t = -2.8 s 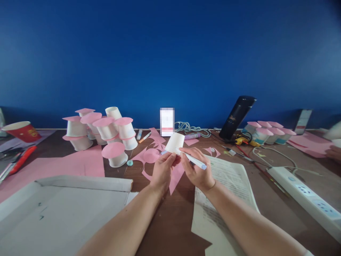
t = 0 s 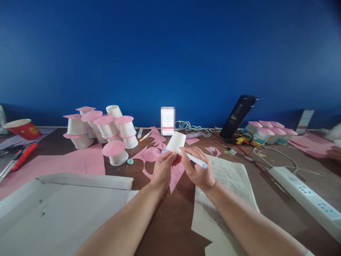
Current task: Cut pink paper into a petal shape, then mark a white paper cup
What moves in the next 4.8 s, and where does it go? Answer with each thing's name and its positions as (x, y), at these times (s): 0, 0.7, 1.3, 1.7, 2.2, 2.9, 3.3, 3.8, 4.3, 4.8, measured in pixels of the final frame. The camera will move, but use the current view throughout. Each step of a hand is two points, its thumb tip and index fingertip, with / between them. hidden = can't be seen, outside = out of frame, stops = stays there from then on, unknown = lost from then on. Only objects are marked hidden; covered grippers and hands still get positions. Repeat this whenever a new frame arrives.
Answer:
white paper cup: (176, 143) (176, 143) (171, 141) (166, 138) (170, 139) stops
white marker with lavender end: (194, 159) (195, 159) (196, 154) (191, 155) (186, 159) (188, 156) stops
left hand: (178, 152)/(180, 154) (178, 152)/(179, 153) (172, 149)/(173, 150) (167, 146)/(167, 146) (171, 148)/(171, 148) (172, 148)/(171, 148) (172, 148)/(172, 147) (173, 148)/(173, 147) stops

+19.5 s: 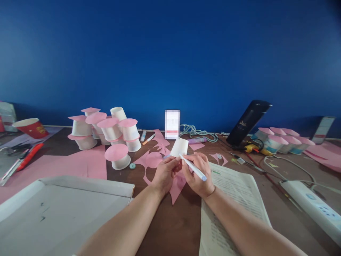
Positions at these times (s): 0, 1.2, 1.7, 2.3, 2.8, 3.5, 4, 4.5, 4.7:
white paper cup: (180, 148) (181, 148) (172, 146) (172, 146) (173, 147) stops
white marker with lavender end: (194, 168) (204, 159) (202, 163) (195, 168) stops
left hand: (181, 158)/(179, 159) (178, 157)/(180, 158) (171, 155)/(171, 154) (171, 156)/(172, 155) (172, 156)/(173, 155) stops
right hand: (185, 163)/(184, 158) (188, 153)/(191, 153) (193, 156)/(189, 148) (185, 163)/(184, 159) stops

